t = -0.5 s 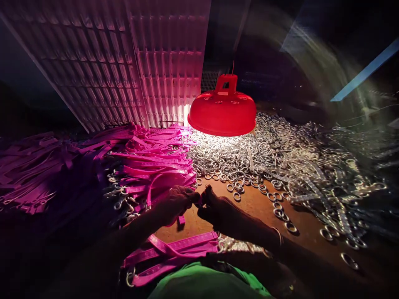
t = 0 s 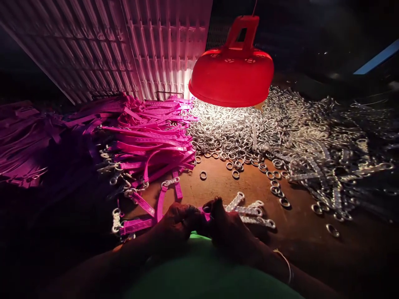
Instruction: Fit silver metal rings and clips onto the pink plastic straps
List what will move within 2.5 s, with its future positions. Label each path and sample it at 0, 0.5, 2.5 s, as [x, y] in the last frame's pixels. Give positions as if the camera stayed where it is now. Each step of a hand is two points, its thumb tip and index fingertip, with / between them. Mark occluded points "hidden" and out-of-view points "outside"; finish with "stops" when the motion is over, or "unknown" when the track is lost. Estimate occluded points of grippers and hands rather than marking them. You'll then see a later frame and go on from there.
left hand: [206, 215]/[203, 228] [204, 210]/[191, 221] [166, 140]/[167, 144]
right hand: [206, 220]/[204, 215] [201, 228]/[204, 224] [261, 153]/[252, 149]

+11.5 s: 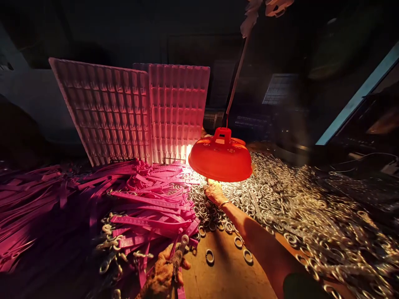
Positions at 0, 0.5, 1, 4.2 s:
pink strap with silver clip: hidden [175, 249] [158, 274] [160, 273]
right hand: [206, 186]/[204, 183] [209, 197]/[205, 194] [202, 241]/[198, 234] [205, 243]/[204, 247]

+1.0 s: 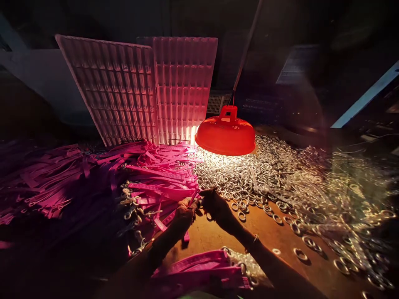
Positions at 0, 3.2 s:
left hand: [199, 206]/[200, 207] [201, 219]/[204, 217]
right hand: [204, 200]/[201, 196] [207, 202]/[206, 206]

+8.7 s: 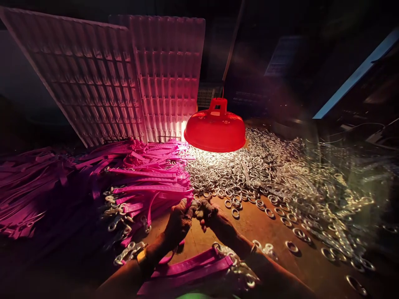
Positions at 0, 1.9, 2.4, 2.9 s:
pink strap with silver clip: [168, 256] hidden [166, 257] [144, 270]
silver metal tag with ring: [201, 213] [217, 238] hidden hidden
right hand: [205, 205]/[199, 210] [197, 201]/[199, 204] [194, 228]/[192, 216] [203, 282]/[204, 272]

